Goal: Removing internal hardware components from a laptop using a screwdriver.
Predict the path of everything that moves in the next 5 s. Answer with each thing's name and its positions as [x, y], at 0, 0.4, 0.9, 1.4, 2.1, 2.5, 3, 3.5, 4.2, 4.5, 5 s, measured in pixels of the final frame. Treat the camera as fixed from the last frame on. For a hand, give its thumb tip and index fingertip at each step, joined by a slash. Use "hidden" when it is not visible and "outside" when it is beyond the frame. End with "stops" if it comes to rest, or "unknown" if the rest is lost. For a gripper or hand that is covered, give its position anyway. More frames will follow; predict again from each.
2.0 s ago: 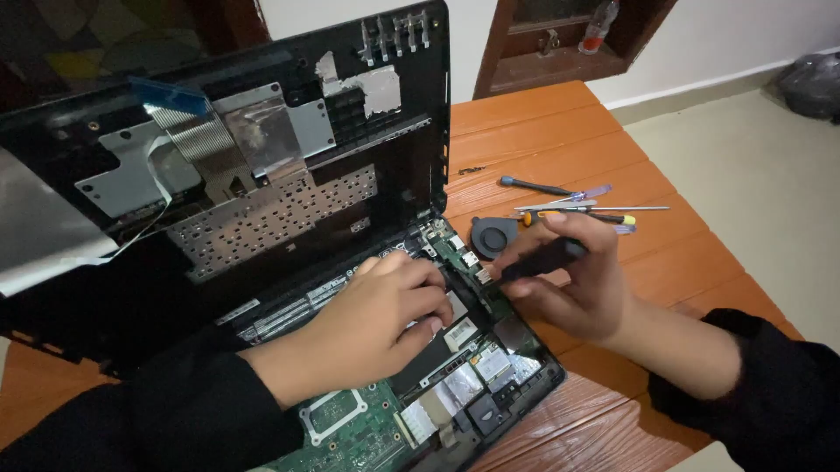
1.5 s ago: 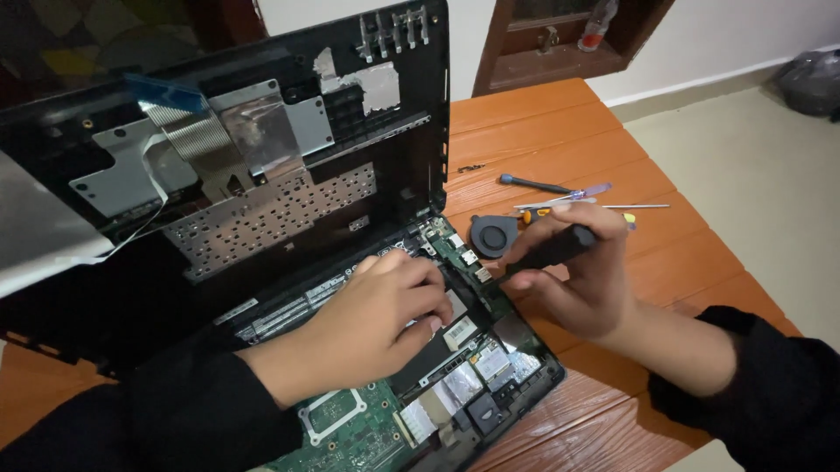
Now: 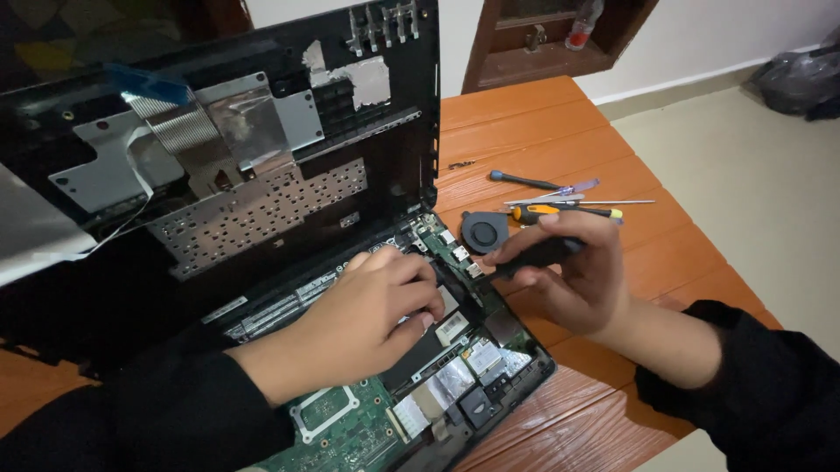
black-handled screwdriver: [525, 261] [525, 268] [552, 284] [539, 289] [537, 311] [536, 307] [546, 299] [543, 299] [548, 293] stops
left hand: [428, 319]/[436, 321] [425, 319]/[434, 320] [428, 319]/[435, 319] [427, 317]/[435, 319] [424, 317]/[436, 321] [425, 317]/[437, 319] [425, 316]/[435, 320] [435, 336]/[446, 339] [434, 346]/[427, 337] [433, 342]/[427, 337] [439, 345]/[427, 340]
right hand: [530, 282]/[547, 232] [527, 290]/[548, 240] [568, 300]/[579, 232] [548, 302]/[557, 248] [553, 315]/[553, 278] [545, 323]/[568, 268] [551, 318]/[565, 265] [536, 322]/[547, 267] [535, 307]/[542, 258] stops

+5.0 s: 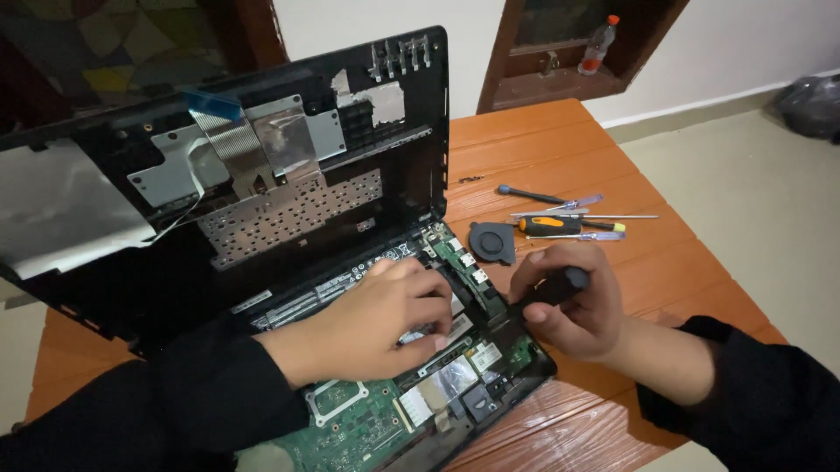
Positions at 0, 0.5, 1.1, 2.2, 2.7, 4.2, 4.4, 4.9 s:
black-handled screwdriver: [543, 292] [540, 299] [541, 291] [526, 303] [532, 298] [526, 294] [527, 290] [528, 299]
left hand: [443, 342]/[431, 337] [424, 336]/[428, 339] stops
right hand: [534, 305]/[538, 260] [535, 307]/[540, 263] [529, 309]/[539, 257] [585, 316]/[549, 263] [541, 329]/[545, 282] [568, 302]/[530, 261] [564, 296]/[528, 260] [555, 317]/[538, 267]

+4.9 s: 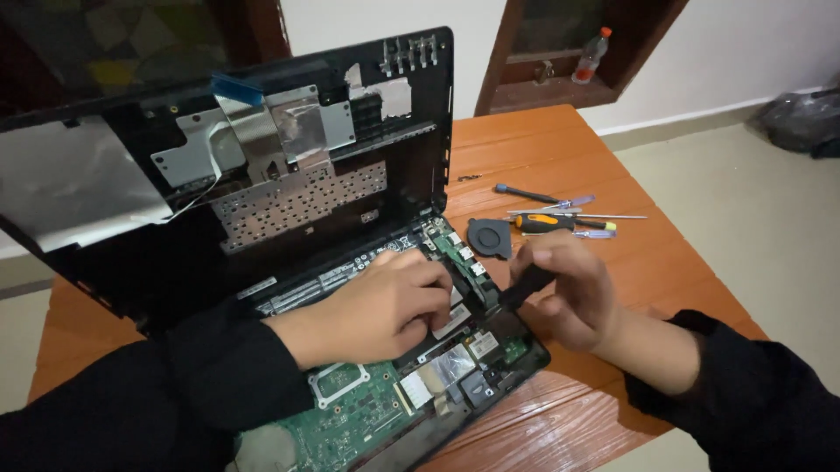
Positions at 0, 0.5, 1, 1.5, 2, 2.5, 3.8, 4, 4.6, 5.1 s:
black-handled screwdriver: [525, 286] [533, 285] [531, 277] [478, 190] [474, 195] [475, 191] [471, 242] [465, 257] [453, 269] [469, 246]
left hand: [421, 320]/[428, 327] [423, 319]/[427, 326] [411, 318]/[431, 330] [411, 308]/[423, 320] [405, 284]/[417, 300] [407, 285]/[418, 302] [372, 289]/[384, 283] [373, 291]/[385, 284] [401, 336]/[398, 291] [402, 353]/[406, 296]
right hand: [551, 303]/[535, 256] [553, 292]/[540, 253] [529, 293]/[543, 249] [488, 187]/[490, 157] [482, 187]/[485, 156] [484, 182]/[488, 152] [478, 246]/[482, 202] [468, 266]/[463, 227] [442, 279]/[442, 241] [456, 258]/[459, 228]

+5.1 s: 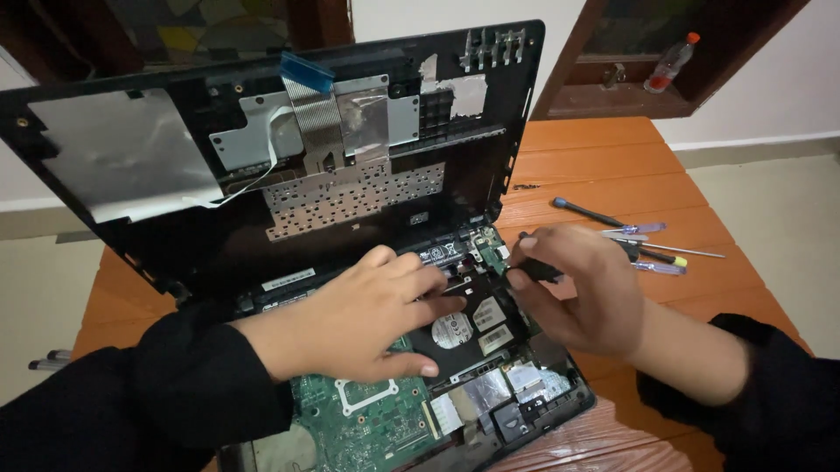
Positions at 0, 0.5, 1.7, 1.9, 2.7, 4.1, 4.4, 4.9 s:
black-handled screwdriver: [530, 269] [527, 262] [504, 290] [471, 304] hidden [530, 291] [541, 267] [516, 264]
left hand: [440, 373]/[448, 308] [441, 373]/[448, 313] [455, 369]/[450, 317] [447, 370]/[445, 321] [437, 387]/[441, 328] [430, 360]/[440, 321] [414, 348]/[423, 321] [405, 361]/[423, 342]
right hand: [511, 279]/[522, 248] [507, 271]/[511, 246] [487, 297]/[491, 292] [472, 327]/[481, 329] [475, 321]/[490, 327] [506, 287]/[523, 270] [518, 271]/[541, 249] [507, 295]/[499, 259]

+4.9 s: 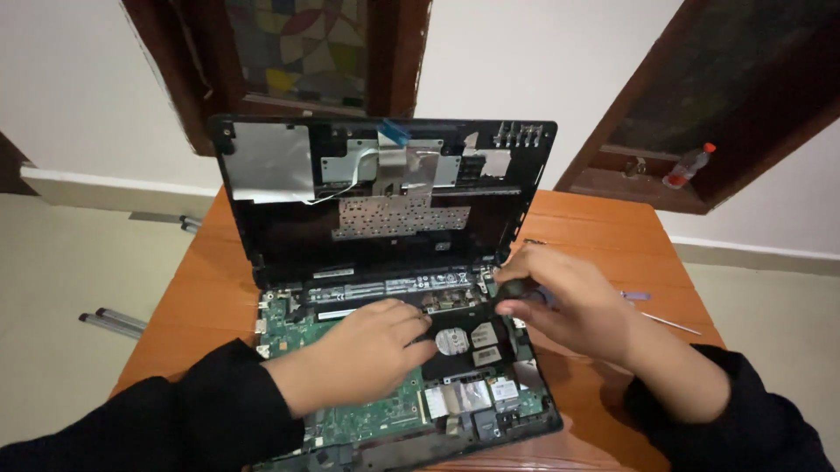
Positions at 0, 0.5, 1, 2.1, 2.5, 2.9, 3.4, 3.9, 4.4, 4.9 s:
black-handled screwdriver: [513, 290] [516, 282] [530, 277] [526, 281] [524, 282] [530, 284] [574, 272] [557, 295] [564, 302] [561, 305]
left hand: [413, 358]/[430, 346] [413, 378]/[438, 374] [413, 384]/[443, 381] [416, 375]/[443, 381] [408, 388]/[454, 370] [417, 416]/[456, 370] [423, 421]/[456, 372] [426, 428]/[455, 372] [420, 432]/[457, 372] [425, 426]/[459, 371]
right hand: [502, 310]/[501, 285] [535, 283]/[511, 262] [517, 284]/[523, 272] [514, 286]/[517, 277] [510, 291]/[513, 279] [517, 293]/[518, 279] [579, 261]/[579, 252] [557, 292]/[559, 283] [591, 299]/[550, 273] [568, 322]/[565, 298]

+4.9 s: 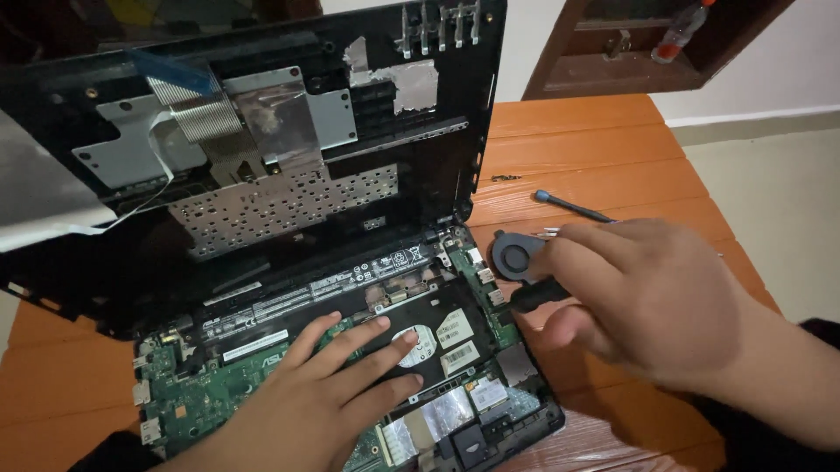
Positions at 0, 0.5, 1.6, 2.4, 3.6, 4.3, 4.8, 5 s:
black-handled screwdriver: [538, 295] [535, 308] [529, 308] [496, 303] [539, 285] [543, 278] stops
left hand: [391, 456]/[421, 383] [378, 442]/[417, 385] [378, 444]/[418, 388] [382, 453]/[419, 387] [373, 424]/[413, 398] [371, 415]/[404, 409] [364, 413]/[410, 404] [370, 417]/[411, 394]
right hand: [551, 332]/[544, 277] [550, 328]/[542, 308] [542, 324]/[560, 306] [549, 246]/[540, 250] [511, 290]/[518, 288] [525, 276]/[530, 282] stops

